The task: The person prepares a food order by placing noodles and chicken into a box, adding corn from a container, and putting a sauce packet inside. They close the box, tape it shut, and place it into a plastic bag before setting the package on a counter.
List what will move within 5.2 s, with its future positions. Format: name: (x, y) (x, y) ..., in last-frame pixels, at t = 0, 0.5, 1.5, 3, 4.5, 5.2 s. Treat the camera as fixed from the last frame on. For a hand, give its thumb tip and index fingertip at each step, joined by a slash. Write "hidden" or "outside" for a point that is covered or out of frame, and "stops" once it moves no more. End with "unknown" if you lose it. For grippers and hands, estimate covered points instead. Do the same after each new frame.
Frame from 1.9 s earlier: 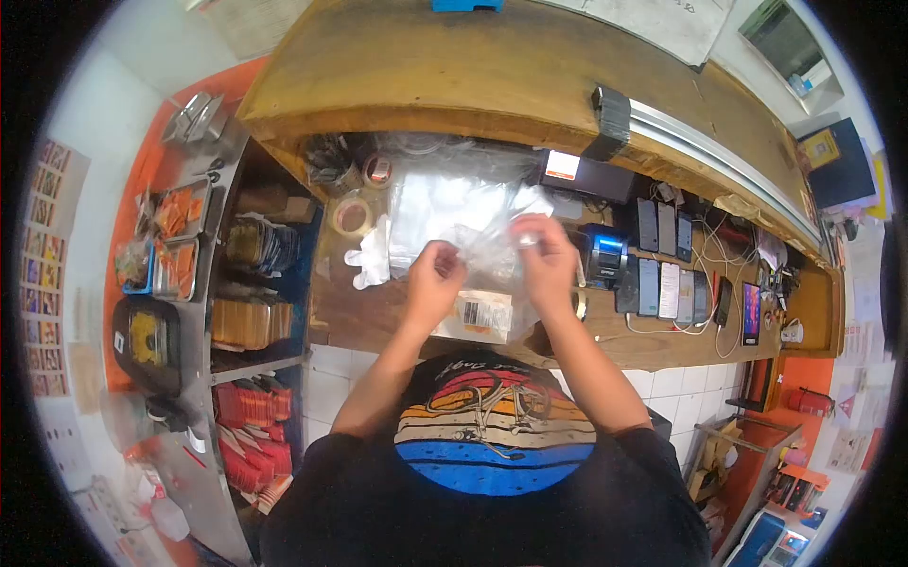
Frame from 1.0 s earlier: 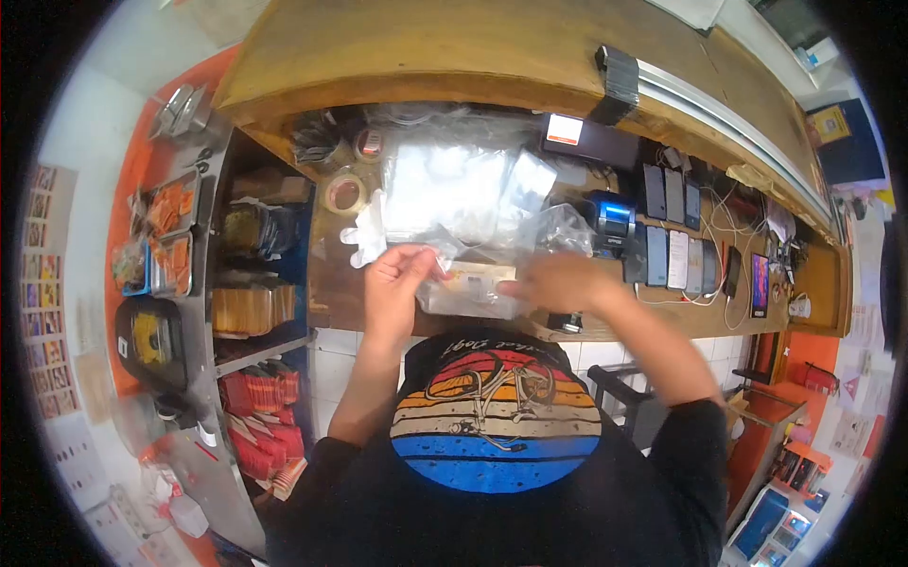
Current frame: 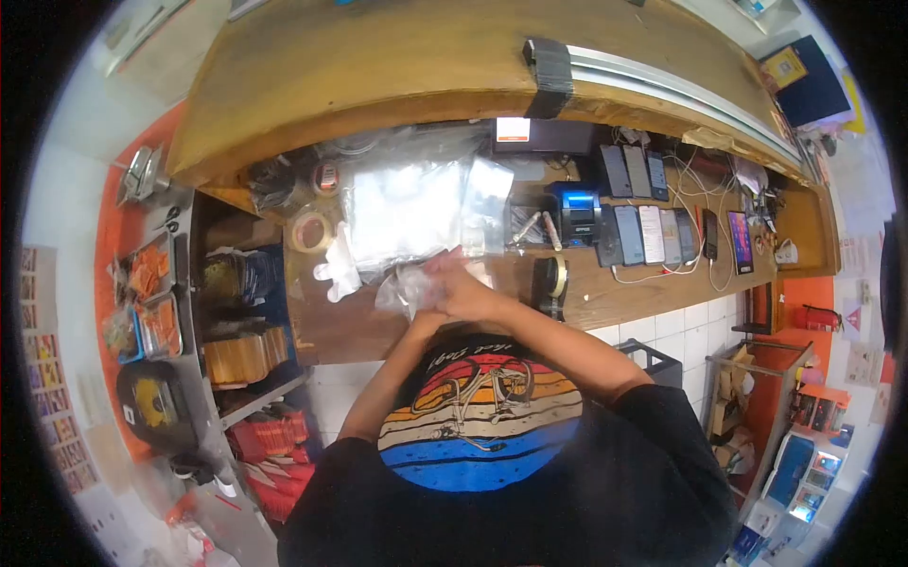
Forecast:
white printed food box: (463, 283) (466, 291) (466, 289) (466, 307) stops
clear plastic bag: (433, 286) (439, 284) (450, 287) (458, 297) (466, 284) (452, 292)
left hand: (461, 291)/(460, 270) (461, 280)/(455, 268) (478, 286)/(466, 274) (459, 311)/(457, 307) stops
right hand: (438, 299)/(432, 281) (521, 217)/(526, 216) (546, 198)/(542, 195) (460, 287)/(457, 282) (493, 241)/(488, 238) (476, 288)/(471, 279)

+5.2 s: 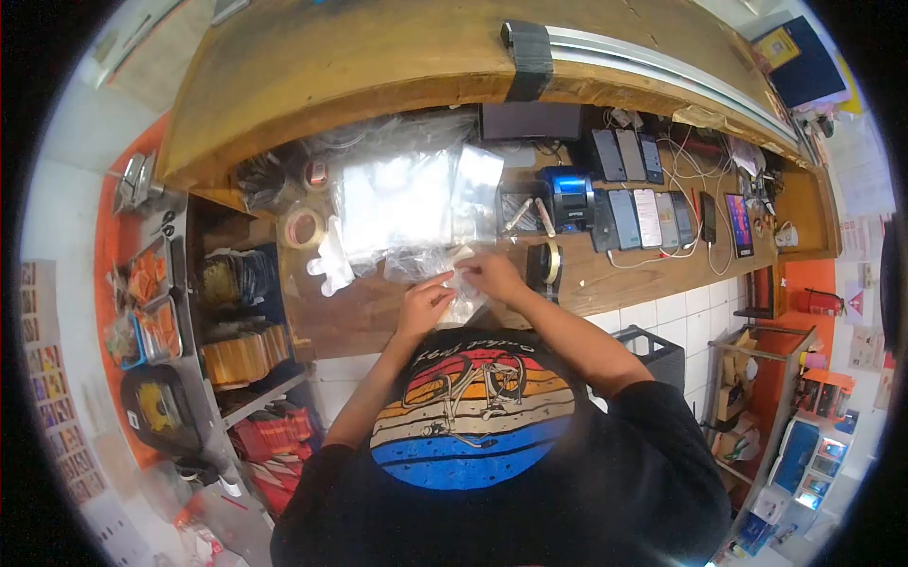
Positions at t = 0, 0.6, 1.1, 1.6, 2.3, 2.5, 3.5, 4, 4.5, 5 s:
white printed food box: (457, 293) (457, 293) (457, 293) (457, 293) (457, 293) (457, 293) (452, 300) (604, 134) (698, 22) (707, 46)
clear plastic bag: (444, 282) (465, 291) (472, 292) (466, 285) (468, 283) (460, 282) (453, 284) (627, 118) (709, 20) (710, 37)
left hand: (452, 296)/(450, 291) (466, 291)/(470, 282) (481, 304)/(474, 300) (461, 293)/(459, 290) (467, 300)/(466, 292) (459, 296)/(452, 293) (399, 297)/(400, 300) (395, 294)/(406, 300) (395, 304)/(402, 308) (380, 289)/(382, 287)
right hand: (468, 277)/(463, 268) (466, 282)/(462, 276) (464, 282)/(461, 267) (458, 283)/(455, 265) (464, 288)/(459, 274) (459, 288)/(453, 275) (459, 298)/(462, 287) (664, 170)/(674, 152) (744, 15)/(753, 21) (724, 31)/(730, 30)

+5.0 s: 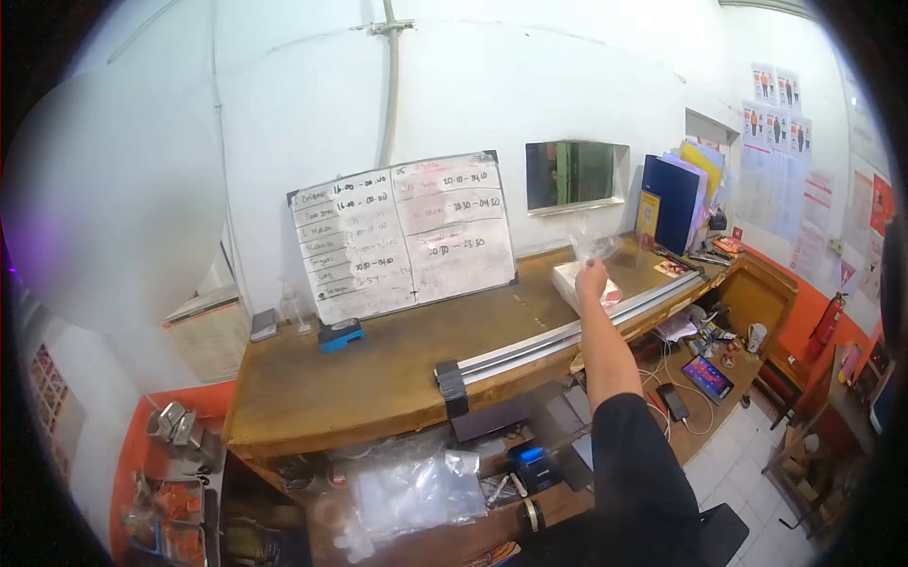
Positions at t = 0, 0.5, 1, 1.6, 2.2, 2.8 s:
left hand: (398, 557)/(400, 556) (414, 558)/(416, 560) outside (541, 558)/outside (572, 536)/(561, 540) (690, 433)/(684, 422)
right hand: (584, 269)/(589, 263) (578, 285)/(594, 273) (586, 309)/(600, 296) outside (743, 566)/outside (744, 456)/(742, 457)

